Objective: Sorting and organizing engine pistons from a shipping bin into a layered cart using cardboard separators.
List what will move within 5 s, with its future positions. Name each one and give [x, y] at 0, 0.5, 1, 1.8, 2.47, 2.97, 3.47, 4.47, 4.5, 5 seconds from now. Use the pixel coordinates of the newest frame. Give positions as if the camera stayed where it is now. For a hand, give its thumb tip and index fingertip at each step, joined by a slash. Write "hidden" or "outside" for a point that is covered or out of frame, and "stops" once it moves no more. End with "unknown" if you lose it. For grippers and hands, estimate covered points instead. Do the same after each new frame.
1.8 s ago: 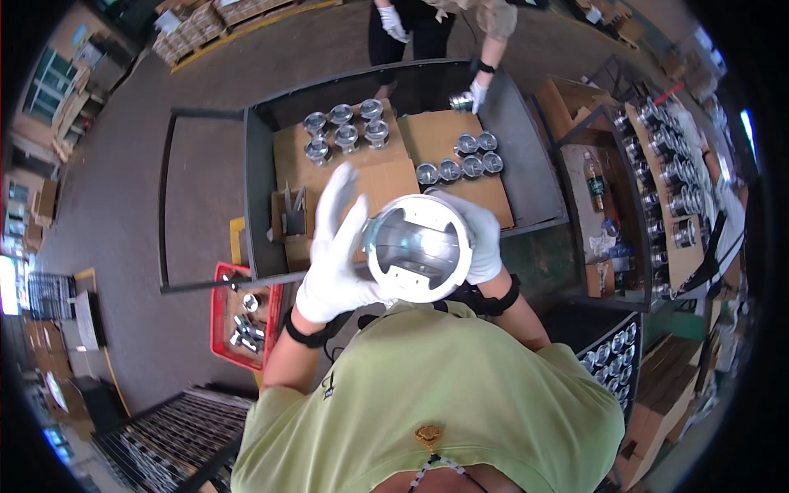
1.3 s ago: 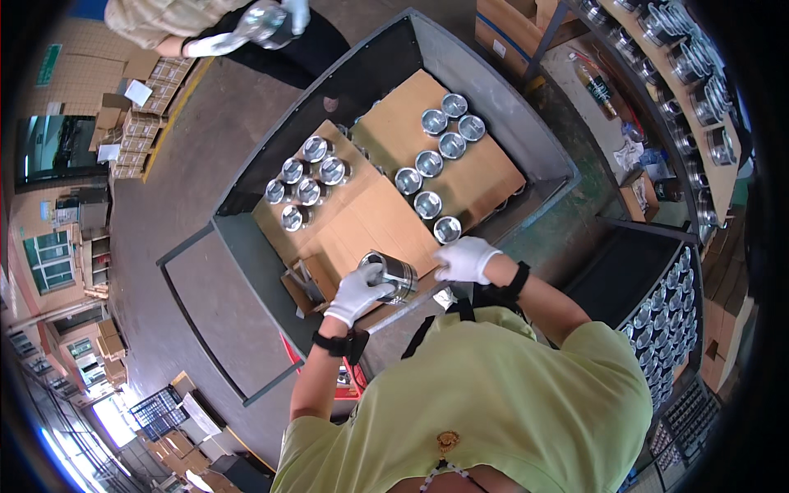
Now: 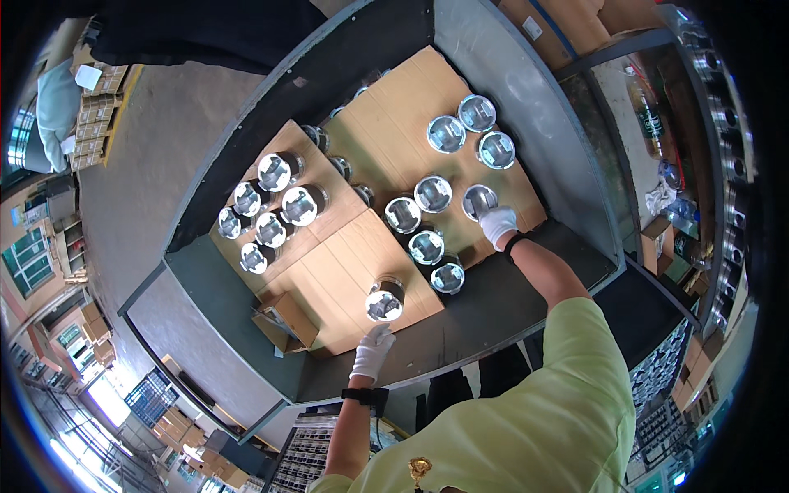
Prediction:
silver engine piston: [480, 202] [451, 379] [417, 462] outside outside outside outside outside outside outside
left hand: [392, 337]/[388, 326] [423, 347]/[431, 298] [367, 461]/[426, 463] outside outside outside outside outside outside outside
right hand: [481, 214]/[486, 215] [461, 383]/[480, 366] [442, 435]/[421, 425] outside outside outside outside outside outside outside

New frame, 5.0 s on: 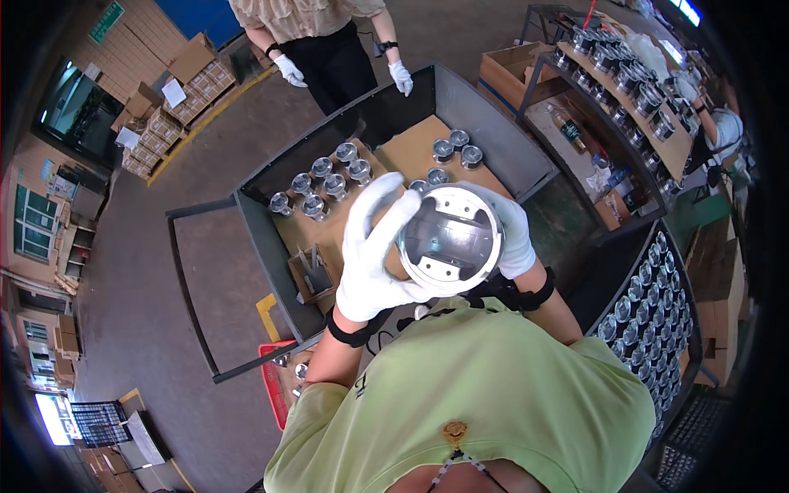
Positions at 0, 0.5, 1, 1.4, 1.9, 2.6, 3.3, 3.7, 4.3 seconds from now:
silver engine piston: [448, 239] [393, 246] [364, 232] [385, 223] [390, 210] stops
silver engine piston: [471, 157] [471, 157] [471, 157] [471, 157] [479, 175] [461, 154] [520, 262] [578, 280] [593, 293]
left hand: [451, 279]/[416, 197] [387, 257]/[386, 251] [363, 241]/[360, 235] [389, 243]/[384, 236] [383, 264]/[381, 266] [434, 192]/[430, 188] [492, 239]/[526, 288] [556, 262]/[585, 300] [549, 247]/[605, 263]
right hand: [460, 225]/[459, 189] [440, 249]/[430, 236] [487, 213]/[486, 209] [491, 190]/[492, 191] [483, 189]/[484, 186] [470, 174]/[474, 175] [526, 221]/[515, 224] [590, 230]/[581, 235] [635, 244]/[620, 246]

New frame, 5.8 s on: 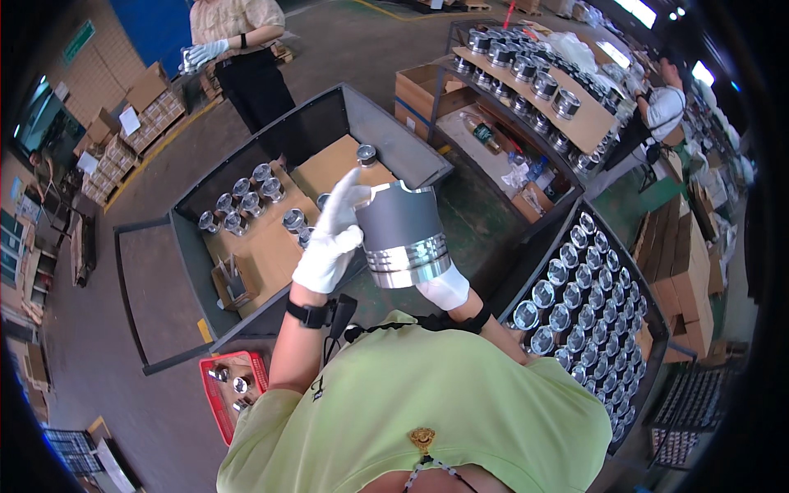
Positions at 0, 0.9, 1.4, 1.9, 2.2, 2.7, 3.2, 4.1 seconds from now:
silver engine piston: [402, 234] [407, 228] [322, 240] [273, 241] [277, 233] [249, 263] [278, 280] [294, 264]
silver engine piston: [359, 237] [359, 237] [359, 237] [359, 237] [359, 237] [359, 237] [359, 237] [368, 264]
left hand: [362, 237]/[360, 178] [348, 221]/[356, 181] [291, 290]/[281, 194] [244, 275]/[240, 192] [270, 276]/[252, 228] [258, 275]/[258, 263] [285, 290]/[285, 289] [308, 290]/[305, 285]
right hand: [398, 259]/[388, 236] [404, 246]/[395, 233] [340, 231]/[344, 193] [295, 227]/[293, 192] [295, 234]/[293, 208] [327, 246]/[329, 236] [383, 198]/[386, 196] [375, 268]/[376, 268]

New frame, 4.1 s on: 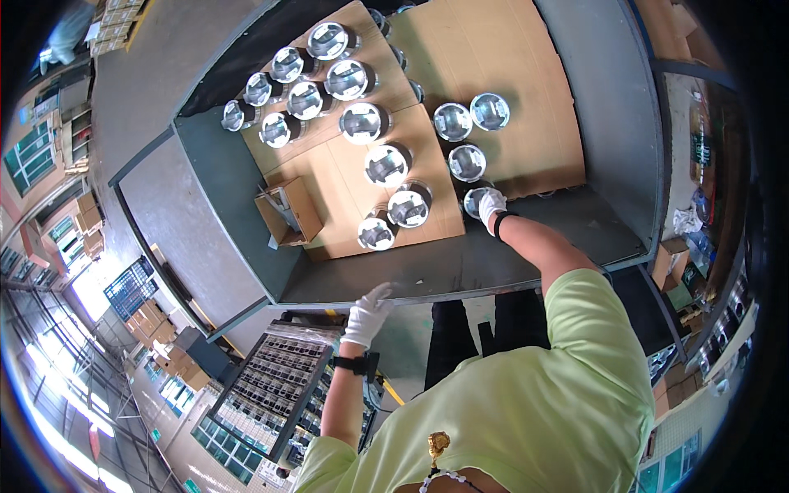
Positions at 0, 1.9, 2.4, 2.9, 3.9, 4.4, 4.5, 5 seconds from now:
silver engine piston: [478, 203] outside outside outside outside outside outside outside
left hand: [390, 304]/[387, 285] outside/[485, 492] [417, 491]/[436, 480] outside [427, 491]/[461, 475] [438, 485]/[431, 490] [439, 483]/outside outside/[450, 480]
right hand: [484, 209]/[486, 203] outside outside outside outside outside/[480, 467] [507, 486]/[487, 467] outside/[463, 491]

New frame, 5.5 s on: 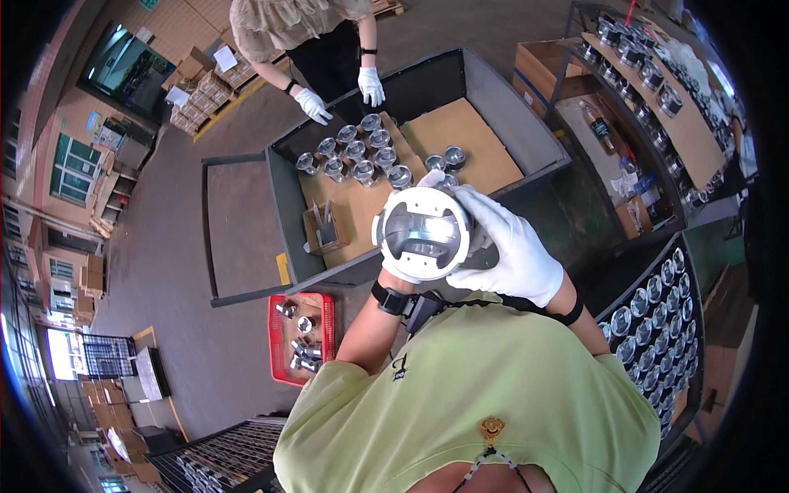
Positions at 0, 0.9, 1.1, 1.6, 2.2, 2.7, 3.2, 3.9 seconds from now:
silver engine piston: [423, 234] [439, 209] [403, 197] [375, 197] stops
silver engine piston: [446, 185] [446, 185] [446, 185] [446, 185] [446, 185] [458, 203] [464, 169] [413, 179]
left hand: [390, 193]/[437, 175] [425, 195]/[436, 187] [379, 203]/[389, 201] [362, 255]/[360, 265] [355, 265]/[354, 271] [352, 271]/[353, 277] [354, 263]/[353, 274] [376, 185]/[408, 184]
right hand: [458, 281]/[459, 196] [476, 217]/[468, 218] [433, 204]/[429, 205] [392, 202]/[392, 201] [442, 197]/[439, 197] [453, 192]/[453, 202] [477, 145]/[464, 148] [468, 154]/[433, 158]

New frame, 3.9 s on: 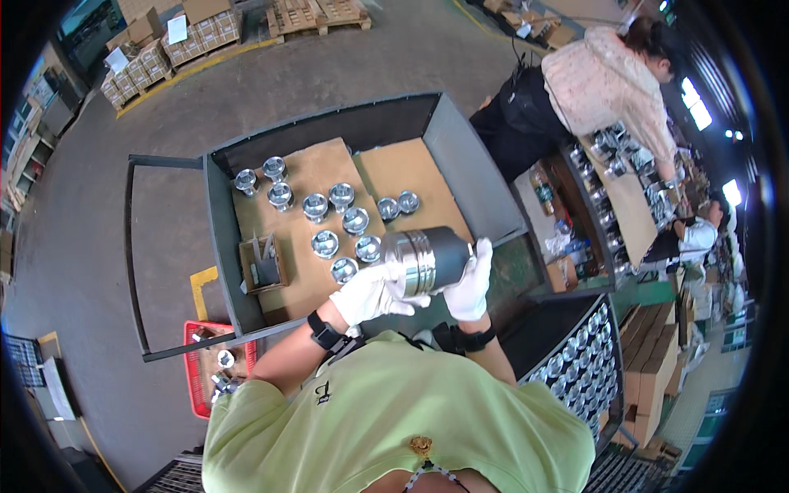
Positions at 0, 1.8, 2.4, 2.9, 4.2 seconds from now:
silver engine piston: [425, 260] [493, 298] [489, 288] [477, 308] [323, 284]
left hand: [397, 268]/[422, 266] [472, 310]/[463, 261] [506, 285]/[490, 245] [467, 375]/[480, 265] [311, 296]/[314, 294]
right hand: [485, 244]/[448, 240] [498, 311]/[498, 282] [491, 305]/[502, 290] [490, 300]/[502, 270] [342, 299]/[339, 289]

